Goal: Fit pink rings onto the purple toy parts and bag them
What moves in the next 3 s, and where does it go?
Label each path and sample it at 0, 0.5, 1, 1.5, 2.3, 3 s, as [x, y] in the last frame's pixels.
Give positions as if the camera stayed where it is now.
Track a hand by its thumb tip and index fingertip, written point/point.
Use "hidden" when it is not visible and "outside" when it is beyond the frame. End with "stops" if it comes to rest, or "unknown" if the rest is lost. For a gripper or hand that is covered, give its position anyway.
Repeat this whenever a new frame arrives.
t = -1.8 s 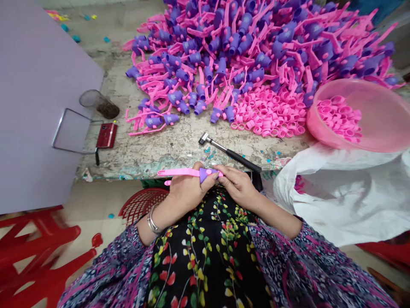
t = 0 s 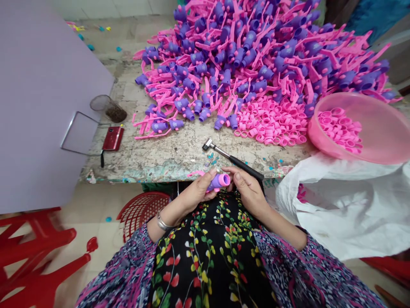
purple toy part with pink handles and pink ring: [217, 181] [218, 182] [216, 183] [214, 182] [213, 176] [187, 163]
left hand: [219, 168]/[218, 187] [217, 171]/[220, 185] [218, 176]/[215, 187] [218, 181]/[216, 180] [213, 168]/[213, 179] [179, 153]/[192, 168]
right hand: [234, 174]/[220, 171] [235, 177]/[221, 172] [231, 181]/[218, 177] [231, 183]/[220, 172] [229, 173]/[217, 165] [237, 173]/[237, 169]

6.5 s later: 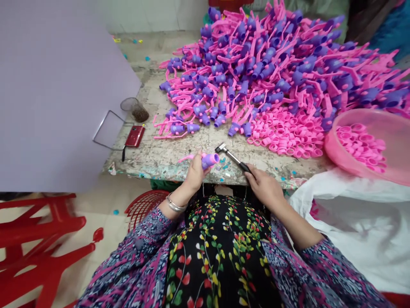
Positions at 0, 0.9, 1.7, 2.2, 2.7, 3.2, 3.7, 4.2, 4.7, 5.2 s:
purple toy part with pink handles and pink ring: [208, 161] [260, 168] hidden hidden hidden hidden hidden hidden hidden hidden
small hammer with black handle: [238, 163] [247, 159] stops
purple toy part with pink handles: [192, 128] [192, 128] [196, 132] [205, 152] [204, 153] [227, 170] [231, 176] [234, 175] [233, 175] [230, 174]
pink ring: hidden hidden hidden hidden hidden [241, 170] [243, 173] [247, 170] stops
left hand: [200, 147]/[205, 159] [244, 180]/[244, 191] [192, 138]/[189, 133] [202, 158]/[197, 159] [205, 157]/[203, 150] [227, 182]/[226, 170] [230, 188]/[228, 171] [230, 185]/[230, 175] [228, 182]/[229, 172] [226, 182]/[227, 170]
right hand: [247, 172]/[246, 164] [258, 165]/[253, 164] outside/[379, 192] [264, 149]/[261, 148] [257, 147]/[256, 148] [240, 174]/[239, 164] [242, 178]/[241, 167] [249, 172]/[246, 167] [251, 171]/[244, 164] [255, 171]/[246, 168]

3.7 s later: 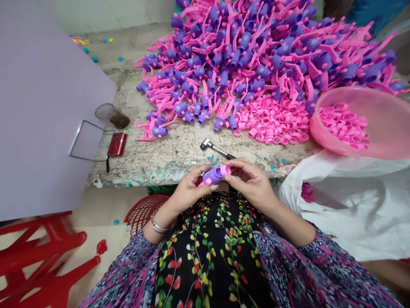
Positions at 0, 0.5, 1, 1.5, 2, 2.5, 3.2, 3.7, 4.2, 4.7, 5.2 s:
purple toy part with pink handles: [212, 176] [214, 176] [213, 175] [210, 174] [212, 175] [212, 176] [215, 176] [218, 174] [215, 172] [215, 172] [216, 169]
left hand: [216, 187]/[214, 170] [216, 184]/[215, 174] [214, 182]/[213, 171] [212, 181]/[211, 170] [212, 182]/[213, 170] [212, 182]/[214, 170] [209, 181]/[216, 169] [213, 180]/[219, 169] [210, 178]/[216, 167] [211, 177]/[218, 168] [212, 180]/[206, 167]
right hand: [225, 177]/[223, 165] [231, 169]/[228, 164] [234, 167]/[227, 161] [237, 168]/[229, 164] [235, 166]/[230, 168] [234, 168]/[231, 173] [228, 172]/[227, 174] [229, 171]/[230, 175] [222, 168]/[223, 172] [221, 172]/[225, 173] [225, 172]/[229, 168]

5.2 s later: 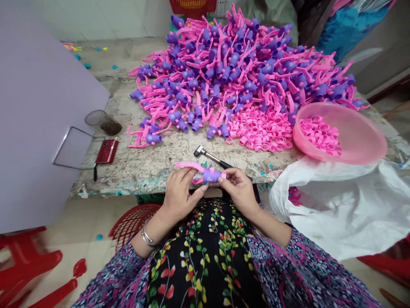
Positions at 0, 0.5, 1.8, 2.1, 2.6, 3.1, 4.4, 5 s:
purple toy part with pink handles: [209, 175] [206, 185] [206, 187] [206, 187] [208, 186] [208, 187] [217, 190] [222, 195]
pink ring: [223, 176] [217, 187] [215, 183] [215, 182] [217, 181] [218, 182] [232, 194] [235, 202]
left hand: [205, 186]/[200, 173] [206, 177]/[214, 177] [207, 173]/[211, 196] [205, 172]/[210, 196] [210, 172]/[213, 192] [208, 171]/[212, 196] [225, 186]/[219, 194] [231, 194]/[231, 186]
right hand: [218, 178]/[222, 175] [212, 190]/[213, 185] [213, 189]/[206, 181] [212, 187]/[206, 180] [215, 188]/[209, 174] [213, 189]/[210, 181] [235, 168]/[216, 170] [236, 168]/[208, 185]

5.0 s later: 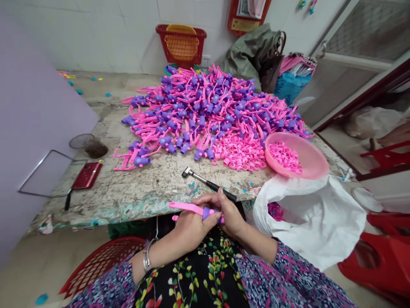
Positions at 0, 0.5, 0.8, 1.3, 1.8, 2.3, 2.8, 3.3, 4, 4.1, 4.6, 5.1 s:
purple toy part with pink handles: [209, 214] [207, 219] [207, 216] [210, 213] [180, 191] [195, 196] [201, 204] [199, 201] [201, 200] [202, 201] [197, 200] [200, 204]
pink ring: [222, 219] [217, 224] [218, 220] [221, 216] [185, 183] [202, 192] [209, 201] [208, 195] [209, 195] [210, 197] [211, 199] [212, 201]
left hand: [217, 212]/[217, 204] [215, 214]/[215, 210] [214, 209]/[215, 209] [217, 205]/[217, 209] [181, 179]/[187, 195] [192, 180]/[207, 202] [195, 184]/[211, 211] [193, 185]/[206, 211] [198, 188]/[206, 211] [200, 189]/[205, 212] [204, 196]/[202, 200] [207, 197]/[206, 208]
right hand: [221, 187]/[196, 205] [217, 190]/[198, 200] [218, 186]/[200, 197] [220, 183]/[200, 196] [221, 192]/[219, 184] [221, 193]/[219, 184] [221, 193]/[220, 185] [221, 193]/[220, 184] [220, 194]/[220, 185] [223, 190]/[219, 185] [207, 184]/[201, 182] [208, 192]/[200, 183]

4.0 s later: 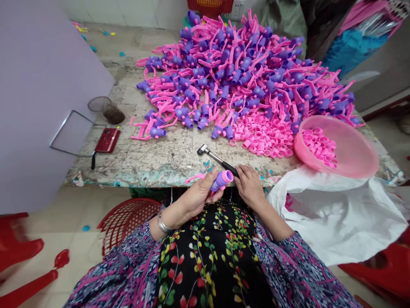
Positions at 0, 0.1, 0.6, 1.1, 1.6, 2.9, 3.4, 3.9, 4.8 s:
purple toy part with pink handles: [218, 181] [219, 181] [214, 180] [216, 184] [220, 186] [220, 185] [215, 185] [216, 187] [221, 194]
pink ring: [228, 176] [229, 179] [230, 181] [230, 183] [231, 184] [229, 183] hidden hidden hidden
left hand: [216, 167]/[223, 192] [219, 169]/[221, 192] [222, 177]/[218, 180] [224, 178]/[221, 188] [220, 172]/[224, 192] [219, 172]/[222, 192] [222, 179]/[219, 188] [225, 182]/[219, 193] [227, 180]/[220, 202]
right hand: [235, 176]/[235, 167] [241, 173]/[236, 167] [228, 164]/[220, 162] [227, 173]/[218, 162] [246, 158]/[222, 165] [236, 177]/[220, 174] [229, 175]/[222, 169] [227, 181]/[223, 163] [226, 186]/[217, 175]

